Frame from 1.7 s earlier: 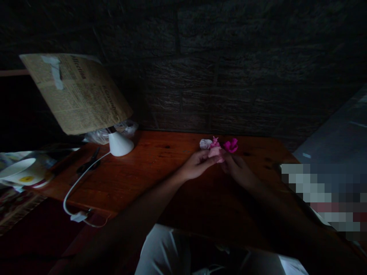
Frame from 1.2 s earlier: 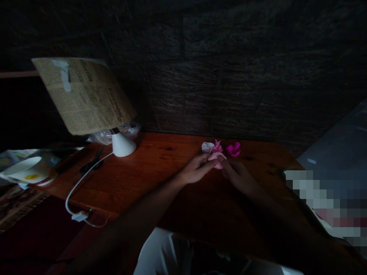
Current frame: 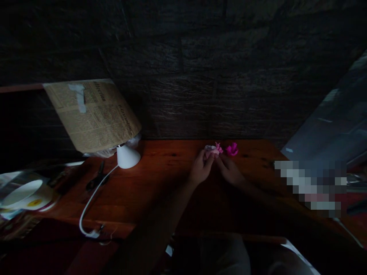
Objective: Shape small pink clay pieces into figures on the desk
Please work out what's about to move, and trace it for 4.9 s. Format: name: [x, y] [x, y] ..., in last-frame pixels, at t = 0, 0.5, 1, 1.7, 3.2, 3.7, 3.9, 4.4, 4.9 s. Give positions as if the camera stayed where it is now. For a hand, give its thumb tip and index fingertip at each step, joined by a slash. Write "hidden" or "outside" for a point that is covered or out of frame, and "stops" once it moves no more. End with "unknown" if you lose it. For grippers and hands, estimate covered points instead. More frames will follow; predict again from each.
light pink clay piece: [213, 152] [210, 153] [216, 155] [217, 160] [220, 157] [219, 158] [219, 159] [219, 160] [219, 153]
left hand: [214, 153]/[213, 154] [214, 160]/[210, 152] [216, 153]/[213, 156] [222, 156]/[215, 164] [219, 151]/[220, 162] [218, 150]/[218, 166] [219, 151]/[218, 164] [219, 152]/[218, 164] [215, 146]/[216, 154]
right hand: [214, 154]/[211, 161] [214, 152]/[207, 158] [216, 151]/[211, 159] [220, 153]/[220, 167] [217, 160]/[214, 166] [217, 159]/[218, 170] [218, 160]/[222, 171] [217, 160]/[223, 171] [218, 158]/[215, 163]

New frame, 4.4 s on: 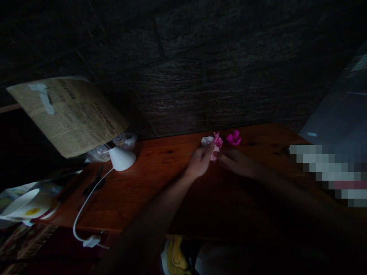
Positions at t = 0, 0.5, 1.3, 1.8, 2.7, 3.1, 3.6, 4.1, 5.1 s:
light pink clay piece: [215, 153] [214, 144] [215, 147] [216, 149] [219, 152] [218, 154] [217, 153] [217, 150] [216, 149]
left hand: [213, 143]/[215, 158] [209, 137]/[213, 146] [215, 141]/[217, 144] [214, 141]/[215, 155] [216, 142]/[220, 158] [217, 142]/[221, 158] [215, 137]/[219, 154] [210, 138]/[216, 157] [210, 135]/[214, 154]
right hand: [212, 153]/[221, 165] [212, 150]/[211, 157] [214, 146]/[218, 159] [212, 151]/[213, 160] [213, 150]/[215, 162] [216, 147]/[222, 161] [220, 147]/[220, 158] [213, 147]/[216, 157] [217, 143]/[221, 154]

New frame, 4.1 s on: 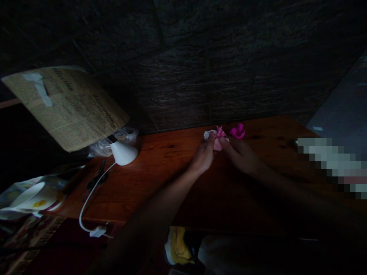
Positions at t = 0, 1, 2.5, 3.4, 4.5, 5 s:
light pink clay piece: [220, 144] [219, 142] [214, 152] [214, 141] [209, 140] [207, 139]
smaller light pink clay piece: hidden hidden [240, 157] [227, 139] [224, 143] [220, 154]
left hand: [213, 131]/[219, 150] [212, 128]/[216, 148] [216, 139]/[207, 158] [218, 132]/[218, 147] [206, 129]/[213, 139] [208, 128]/[213, 138]
right hand: [216, 140]/[219, 151] [220, 136]/[224, 148] [235, 150]/[235, 161] [218, 140]/[219, 144] [216, 143]/[220, 146] [212, 149]/[212, 148]

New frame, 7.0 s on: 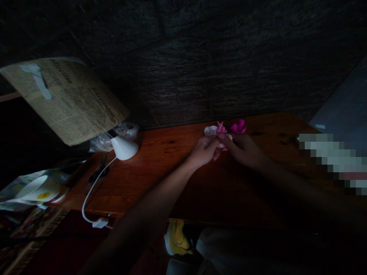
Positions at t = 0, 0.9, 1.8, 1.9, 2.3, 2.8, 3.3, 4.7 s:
left hand: [223, 134]/[222, 150] [230, 134]/[228, 148] [219, 135]/[219, 150] [216, 130]/[220, 147] [227, 130]/[223, 146] [221, 129]/[220, 143] stops
right hand: [218, 137]/[217, 151] [230, 123]/[213, 141] [216, 138]/[217, 150] [217, 137]/[217, 149] [221, 129]/[219, 140] [220, 129]/[226, 142] [217, 133]/[221, 151] [216, 136]/[219, 150]

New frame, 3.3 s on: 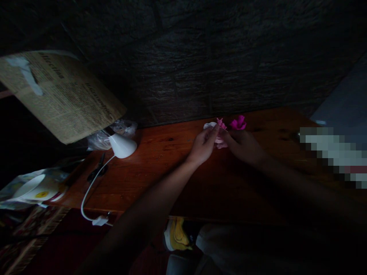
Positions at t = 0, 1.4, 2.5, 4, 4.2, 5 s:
light pink clay piece: [220, 137] [219, 139] [224, 137] [225, 133] [223, 135] [221, 130]
left hand: [219, 125]/[221, 137] [219, 125]/[222, 140] [224, 123]/[227, 143] [223, 125]/[223, 137] [224, 127]/[221, 135] [224, 125]/[223, 141]
right hand: [216, 129]/[220, 148] [215, 132]/[218, 146] [221, 127]/[227, 144] [225, 120]/[216, 139] unknown

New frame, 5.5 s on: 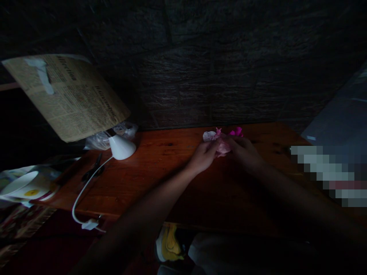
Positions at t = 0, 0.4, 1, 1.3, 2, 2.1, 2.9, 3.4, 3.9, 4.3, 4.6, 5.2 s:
light pink clay piece: [224, 144] [221, 139] [220, 144] [219, 141] [216, 136] [216, 135] [213, 137] [214, 139] [217, 142] [218, 147] [218, 147] [220, 151]
left hand: [224, 136]/[222, 151] [220, 134]/[218, 152] [218, 136]/[214, 150] [215, 133]/[216, 145] [214, 132]/[211, 139] [213, 132]/[212, 139] [218, 135]/[218, 131] [221, 136]/[221, 132] [217, 129]/[225, 137] [217, 131]/[219, 152] stops
right hand: [219, 134]/[217, 143] [221, 132]/[220, 143] [218, 135]/[217, 149] [220, 134]/[223, 151] [219, 136]/[223, 141] [218, 137]/[221, 141] [214, 141]/[214, 144] [210, 148]/[210, 152] [211, 146]/[217, 156] [214, 147]/[222, 159] stops

